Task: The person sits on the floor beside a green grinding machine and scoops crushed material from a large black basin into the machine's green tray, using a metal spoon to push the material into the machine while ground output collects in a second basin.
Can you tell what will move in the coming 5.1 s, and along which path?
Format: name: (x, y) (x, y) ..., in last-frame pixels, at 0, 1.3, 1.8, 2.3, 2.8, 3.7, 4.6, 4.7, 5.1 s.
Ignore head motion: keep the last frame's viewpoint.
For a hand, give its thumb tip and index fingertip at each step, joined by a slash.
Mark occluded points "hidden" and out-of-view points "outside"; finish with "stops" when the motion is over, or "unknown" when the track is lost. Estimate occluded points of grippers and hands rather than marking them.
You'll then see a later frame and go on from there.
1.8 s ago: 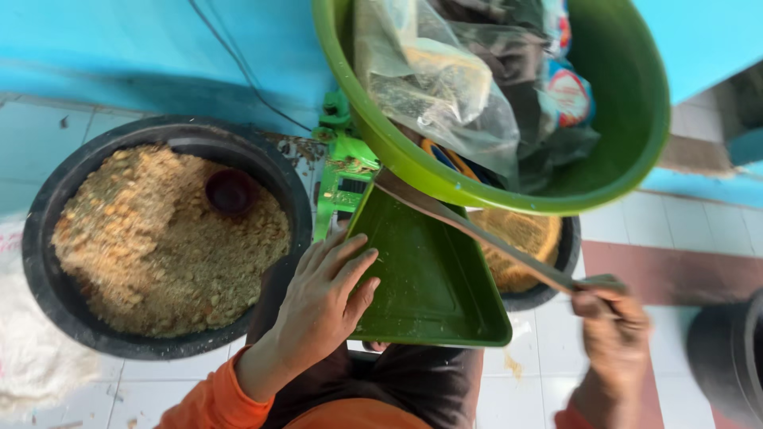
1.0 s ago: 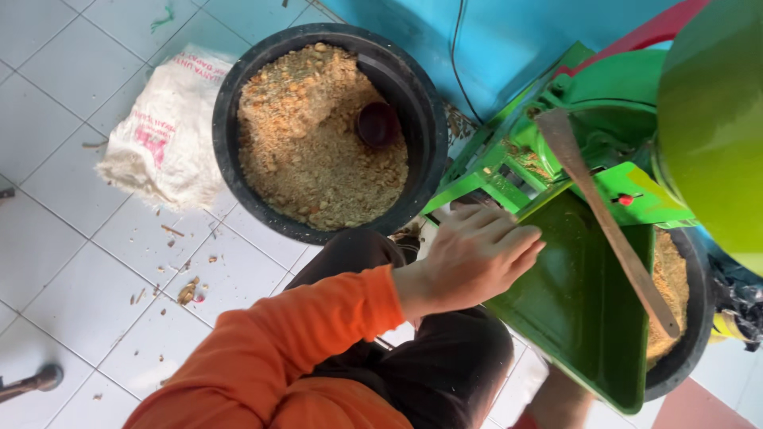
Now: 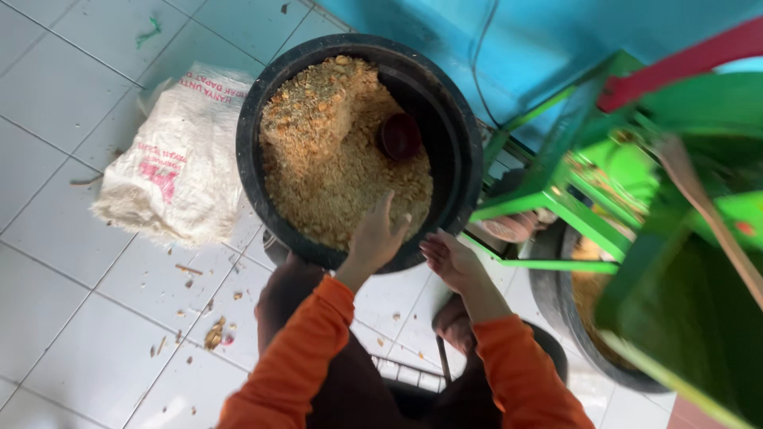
black bowl with dark red inside: (399, 136) (399, 136) (414, 119) (370, 153) (400, 118) (380, 118) (380, 119) (372, 117) (345, 176)
left hand: (409, 216)/(390, 187) (390, 211)/(377, 206) (390, 207)/(381, 207) (393, 211)/(386, 213) (391, 214)/(386, 215) (382, 225)/(378, 224) (363, 231)/(361, 230) (360, 226)/(358, 225) (362, 202)/(359, 203)
right hand: (440, 226)/(427, 233) (397, 135)/(394, 130) (402, 125)/(431, 110) (362, 164)/(373, 128) (387, 128)/(406, 93) (369, 132)/(387, 98) (365, 119)/(388, 101) (361, 124)/(370, 101) (356, 184)/(341, 151)

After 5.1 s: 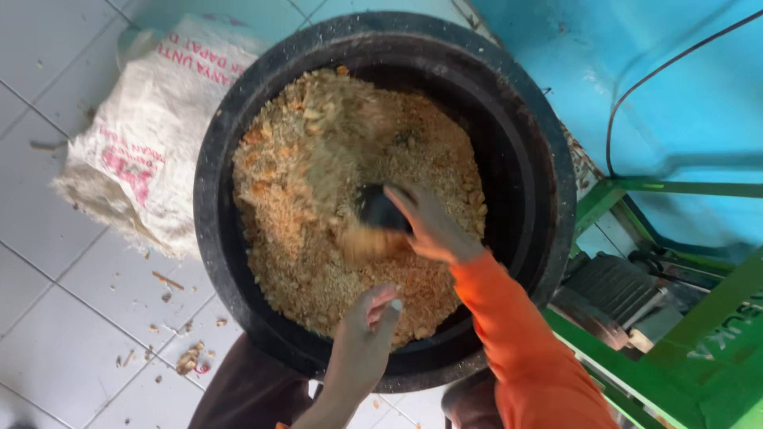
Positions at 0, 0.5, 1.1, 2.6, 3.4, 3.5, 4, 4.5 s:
black bowl with dark red inside: (384, 207) (382, 103) (469, 132) (343, 174) (326, 144) (336, 175) (401, 103) (349, 217)
left hand: (397, 306)/(393, 288) (392, 310)/(386, 292) (378, 308)/(378, 289) (388, 296)/(379, 277) (375, 299)/(367, 276) (374, 290)/(365, 269) (366, 298)/(355, 274) (371, 291)/(355, 265)
right hand: (395, 236)/(386, 187) (375, 118)/(385, 88) (439, 157)/(488, 123) (352, 197)/(343, 150) (342, 167)/(330, 118) (354, 193)/(339, 152) (384, 117)/(418, 83) (378, 243)/(343, 201)

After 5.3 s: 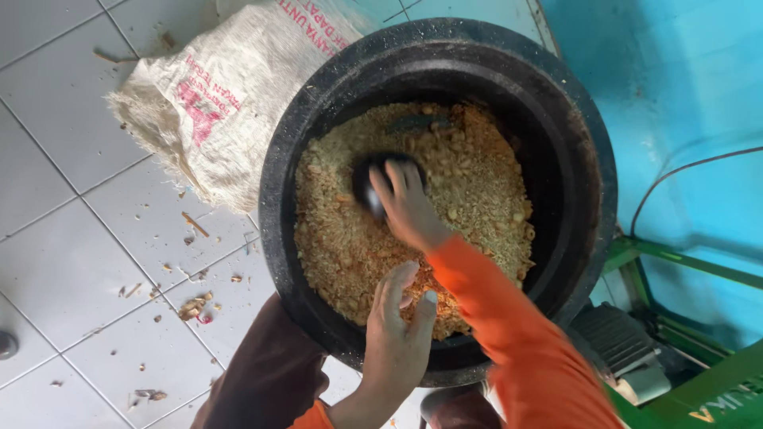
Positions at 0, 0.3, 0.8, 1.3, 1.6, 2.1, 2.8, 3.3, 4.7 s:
black bowl with dark red inside: (386, 182) (472, 148) (374, 144) (470, 130) (420, 158) (440, 216) (475, 287) (516, 294) outside
left hand: (430, 300)/(412, 267) (426, 307)/(412, 278) (419, 296)/(403, 265) (436, 310)/(416, 281) (439, 309)/(419, 282) (473, 328)/(451, 298) (522, 335)/(499, 275) (400, 259)/(429, 235) outside
right hand: (391, 206)/(370, 168) (462, 168)/(486, 125) (385, 169)/(373, 125) (465, 152)/(482, 101) (440, 179)/(418, 140) (453, 230)/(448, 196) (529, 294)/(494, 259) (577, 328)/(549, 284) outside

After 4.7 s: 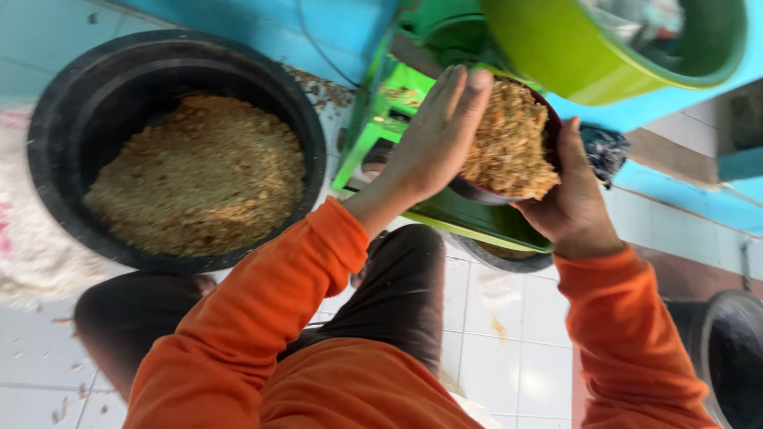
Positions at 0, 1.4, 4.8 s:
black bowl with dark red inside: (501, 141) (539, 148) (327, 92)
left hand: (476, 84)/(456, 67) (450, 98)/(452, 97) (25, 211)/(41, 198)
right hand: (580, 116)/(521, 99) (513, 217)/(589, 161) (319, 151)/(365, 93)

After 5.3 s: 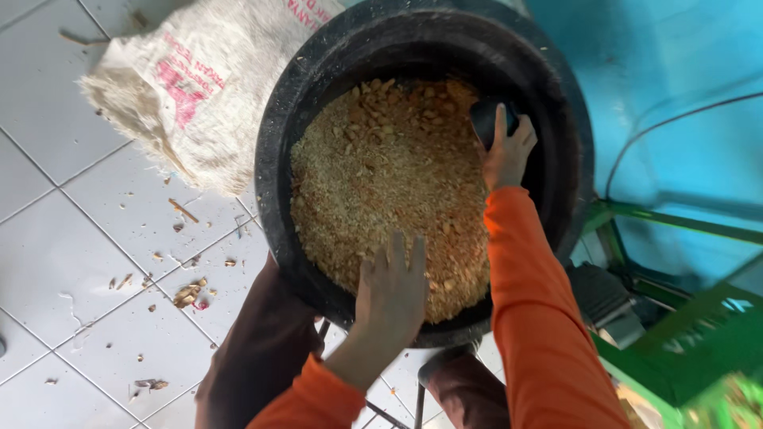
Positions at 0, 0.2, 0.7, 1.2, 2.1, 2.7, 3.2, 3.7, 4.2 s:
black bowl with dark red inside: (494, 123) (451, 133) (436, 169) (479, 222) (516, 307) (528, 385) outside outside outside
left hand: (426, 282)/(415, 234) (426, 298)/(415, 249) (438, 282)/(426, 233) (456, 235)/(433, 190) (585, 362)/(573, 247) outside/(575, 310) outside/(669, 355) outside outside
right hand: (477, 134)/(501, 91) (448, 165)/(459, 123) (443, 185)/(439, 147) (510, 220)/(492, 198) (603, 335)/(534, 277) outside/(559, 347) outside/(613, 399) outside/(640, 423) outside

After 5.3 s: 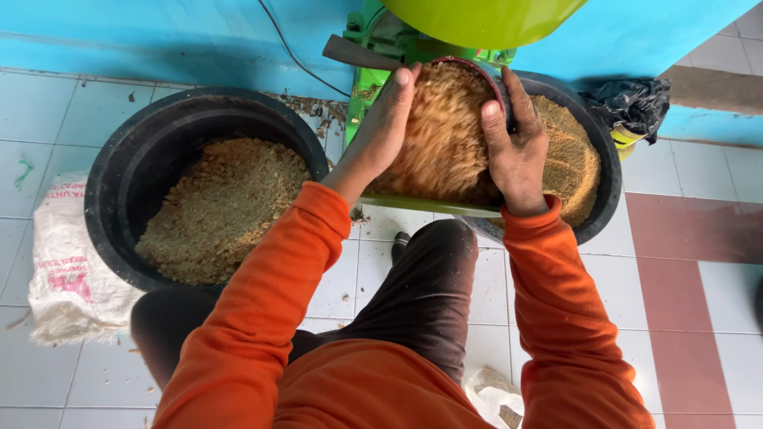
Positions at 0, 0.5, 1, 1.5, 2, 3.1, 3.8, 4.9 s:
black bowl with dark red inside: (464, 110) (461, 108) (457, 105) (452, 105) (463, 103) (462, 103) (468, 110) (469, 91)
left hand: (400, 78)/(412, 62) (391, 86)/(406, 71) (391, 91)/(400, 78) (386, 88)/(399, 76) (392, 118)/(401, 93) (409, 153)/(405, 121) (418, 164)/(426, 135) (400, 103)/(387, 62)
right hand: (486, 105)/(508, 71) (461, 128)/(500, 75) (441, 139)/(482, 86) (431, 147)/(465, 90) (436, 153)/(473, 93) (440, 153)/(475, 95) (454, 170)/(487, 112) (461, 174)/(508, 96)

